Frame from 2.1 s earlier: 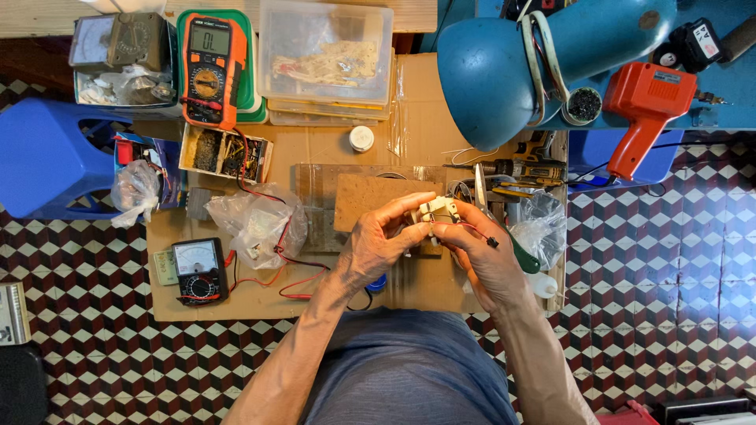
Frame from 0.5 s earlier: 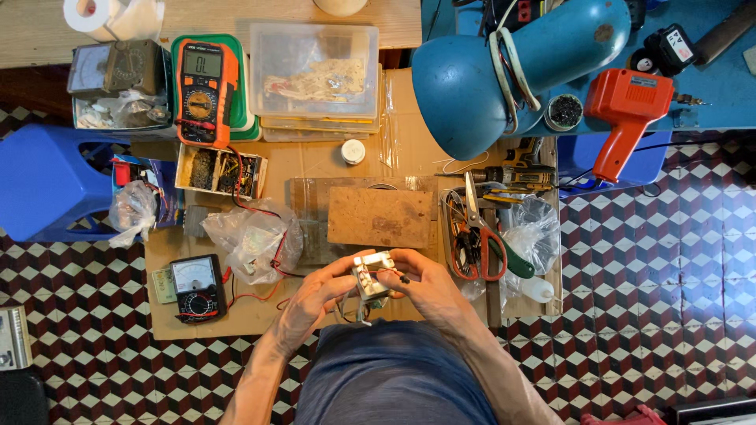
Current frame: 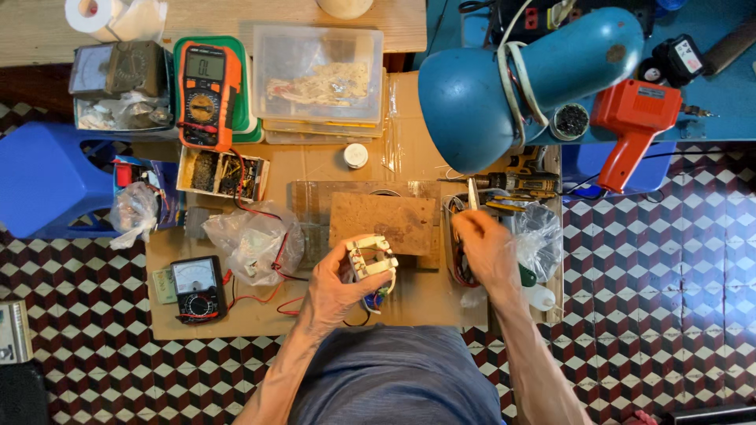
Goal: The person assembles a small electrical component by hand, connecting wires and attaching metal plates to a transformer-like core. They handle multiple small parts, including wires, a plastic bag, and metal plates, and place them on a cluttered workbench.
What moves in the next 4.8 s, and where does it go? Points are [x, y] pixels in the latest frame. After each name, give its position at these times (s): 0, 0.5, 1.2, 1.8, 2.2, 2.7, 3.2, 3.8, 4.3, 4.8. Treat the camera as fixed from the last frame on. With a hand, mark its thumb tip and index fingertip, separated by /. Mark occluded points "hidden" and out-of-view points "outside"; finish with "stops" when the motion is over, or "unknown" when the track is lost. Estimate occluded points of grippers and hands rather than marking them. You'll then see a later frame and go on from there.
small transformer with wires: [371, 260] [373, 240] [376, 236] [379, 233] [401, 232] [408, 233] [405, 227] [409, 229] stops
thin metal pick with loop handle: hidden hidden [466, 213] [462, 212] [475, 236] [462, 243] [457, 241] [464, 246] stops
left hand: [387, 276]/[378, 240] [394, 257]/[372, 225] [393, 243]/[376, 220] [395, 242]/[376, 220] [420, 242]/[397, 216] [428, 245]/[401, 217] [424, 240]/[396, 212] [429, 243]/[399, 211] [430, 245]/[396, 213] [431, 246]/[403, 214]
right hand: [457, 221]/[457, 218] [463, 216]/[473, 219] [480, 214]/[477, 214] [475, 211]/[470, 210] [488, 239]/[483, 236] [474, 248]/[467, 243] [470, 245]/[461, 243] [477, 250]/[469, 246] [476, 255]/[468, 253] [477, 255]/[469, 253]

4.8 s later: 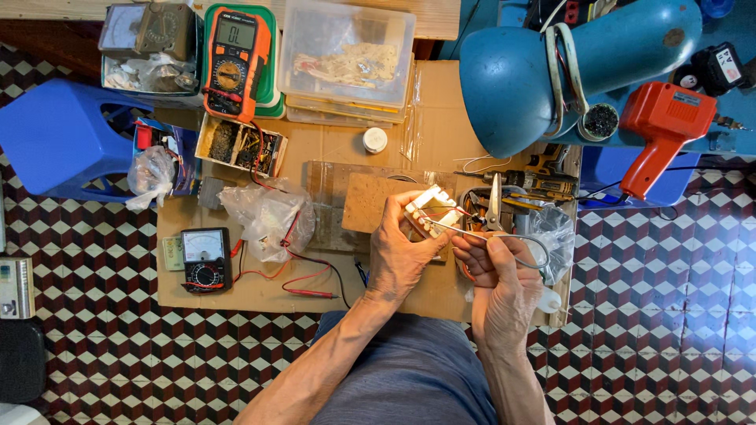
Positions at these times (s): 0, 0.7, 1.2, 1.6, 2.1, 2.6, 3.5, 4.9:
small transformer with wires: [431, 213] [435, 217] [439, 221] [437, 223] [434, 222] [433, 220] [431, 214] [407, 224]
thin metal pick with loop handle: [486, 237] [490, 234] [491, 237] [495, 240] [487, 238] [488, 242] [489, 240] [506, 233]
left hand: [452, 229]/[426, 195] [456, 233]/[431, 198] [456, 241]/[433, 203] [455, 245]/[431, 207] [452, 239]/[426, 204] [455, 234]/[427, 202] [453, 231]/[423, 197] [427, 233]/[400, 200]
right hand: [497, 242]/[489, 239] [503, 237]/[493, 236] [506, 242]/[497, 241] [509, 242]/[503, 240] [500, 243]/[492, 242] [499, 246]/[489, 244] [500, 245]/[492, 240] [510, 224]/[502, 224]

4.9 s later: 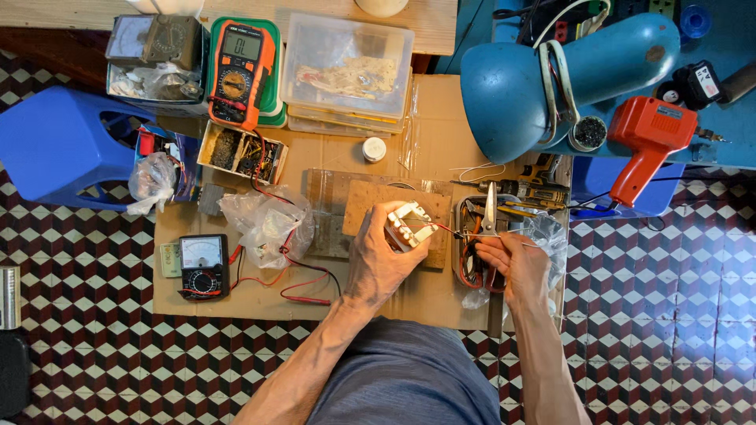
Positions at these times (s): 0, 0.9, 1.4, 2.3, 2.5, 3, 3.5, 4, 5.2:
small transformer with wires: [409, 227] [416, 232] [422, 223] [439, 200] [438, 198] [433, 203] [436, 213] [430, 220] [431, 213]
left hand: [428, 236]/[403, 204] [428, 248]/[415, 208] [433, 231]/[416, 212] [441, 189]/[430, 177] [442, 191]/[426, 173] [440, 218]/[435, 182] [437, 234]/[434, 214] [436, 242]/[432, 223] [434, 235]/[430, 216]
right hand: [507, 230]/[499, 230] [431, 246]/[430, 234] [437, 226]/[438, 219] [469, 196]/[456, 190] [467, 199]/[453, 190] [457, 217]/[451, 193] [466, 220]/[464, 215] [457, 228]/[456, 223] [449, 242]/[450, 224]

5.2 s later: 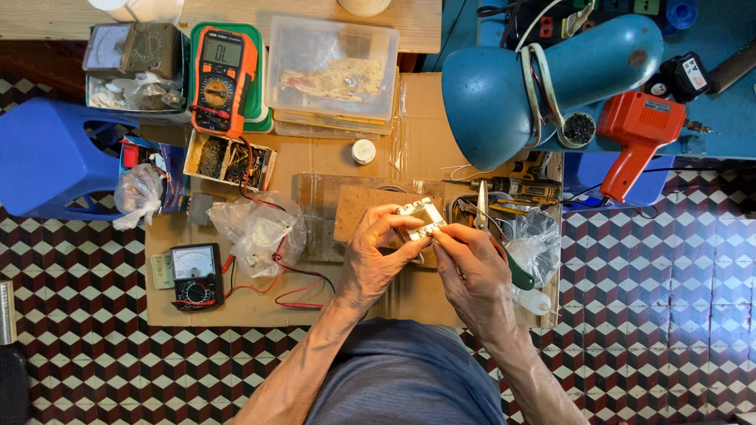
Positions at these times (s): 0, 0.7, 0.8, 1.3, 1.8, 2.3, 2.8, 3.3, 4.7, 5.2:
small transformer with wires: [419, 221] [424, 232] [423, 233] [421, 237] [421, 236] [421, 238] [418, 234] [396, 226] [405, 239] [409, 246]
left hand: [424, 242]/[419, 223] [418, 233]/[419, 218] [416, 230]/[418, 218] [414, 228]/[417, 223] [415, 230]/[414, 225] [414, 229]/[414, 226] [413, 234]/[409, 223] [397, 247]/[390, 229] [391, 248]/[389, 235] [393, 236]/[396, 239]
right hand: [438, 249]/[439, 232] [441, 226]/[441, 223] [440, 227]/[440, 223] [439, 228]/[439, 223] [441, 224]/[438, 226] [440, 226]/[438, 227] [438, 229]/[435, 227] [422, 237]/[419, 233] [395, 271]/[419, 226] [403, 276]/[423, 229]

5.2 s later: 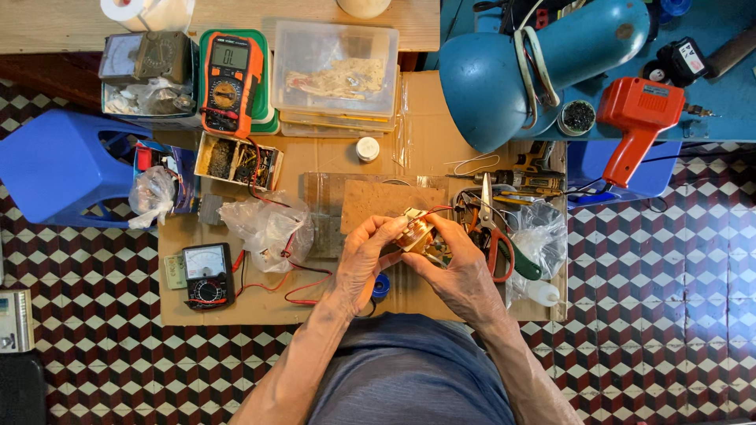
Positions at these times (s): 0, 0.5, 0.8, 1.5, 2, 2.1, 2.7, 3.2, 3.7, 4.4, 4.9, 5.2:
small transformer with wires: [412, 231] [414, 230] [414, 230] [412, 232] [405, 231] [404, 231] [382, 219] [380, 227] [390, 229] [386, 222] [399, 241] [388, 224]
left hand: [396, 222]/[400, 225] [392, 222]/[399, 224] [394, 224]/[403, 221] [392, 223]/[401, 222] [407, 246]/[414, 226] [395, 235]/[408, 222] [359, 215]/[383, 215] [361, 214]/[383, 216] [372, 216]/[399, 218] [362, 216]/[385, 212] [378, 240]/[401, 234] [380, 231]/[392, 216]
right hand: [408, 260]/[426, 214] [409, 259]/[428, 215] [407, 255]/[427, 212] [402, 259]/[424, 216] [404, 261]/[421, 218] [411, 263]/[425, 214] [417, 253]/[434, 215] [431, 222]/[425, 211] [443, 196]/[423, 181] [425, 239]/[423, 234] [412, 225]/[402, 222] [454, 223]/[420, 234]

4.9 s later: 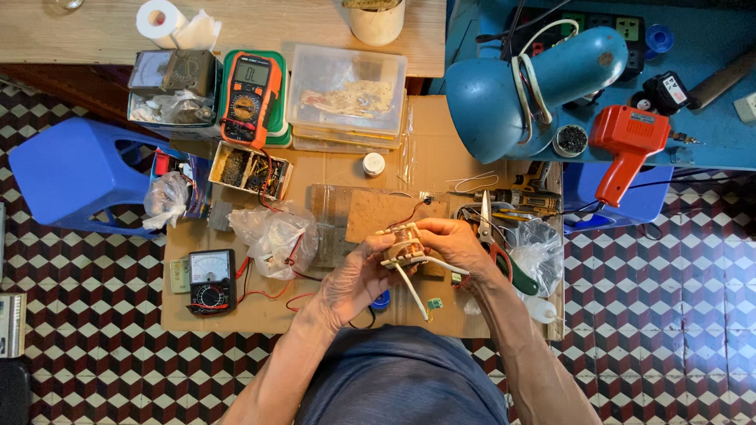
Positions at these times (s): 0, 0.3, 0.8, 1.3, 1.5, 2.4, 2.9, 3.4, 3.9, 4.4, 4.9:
small transformer with wires: [403, 246] [394, 229] stops
small white plastic bottle: [540, 309] [540, 309] [540, 309] [540, 309] [540, 309] [540, 309] [540, 309] [540, 309] [540, 309] [556, 311] [556, 311]
left hand: [385, 239]/[406, 237] [387, 231]/[398, 220] [400, 240]/[379, 208] [374, 229]/[356, 208] [369, 217]/[369, 215] [359, 227]/[370, 220] [355, 221]/[360, 217] [362, 221]/[364, 216] [337, 234]/[324, 215] [375, 288]/[358, 271] [409, 297]/[395, 278]
right hand: [416, 231]/[406, 229] [455, 228]/[423, 239] [424, 243]/[411, 242] [423, 226]/[413, 227] [426, 226]/[417, 225] [449, 249]/[458, 238] [463, 350]/[469, 344] [455, 347]/[462, 337] [568, 300]/[559, 294] [556, 248]/[550, 246] [557, 327]/[565, 298]

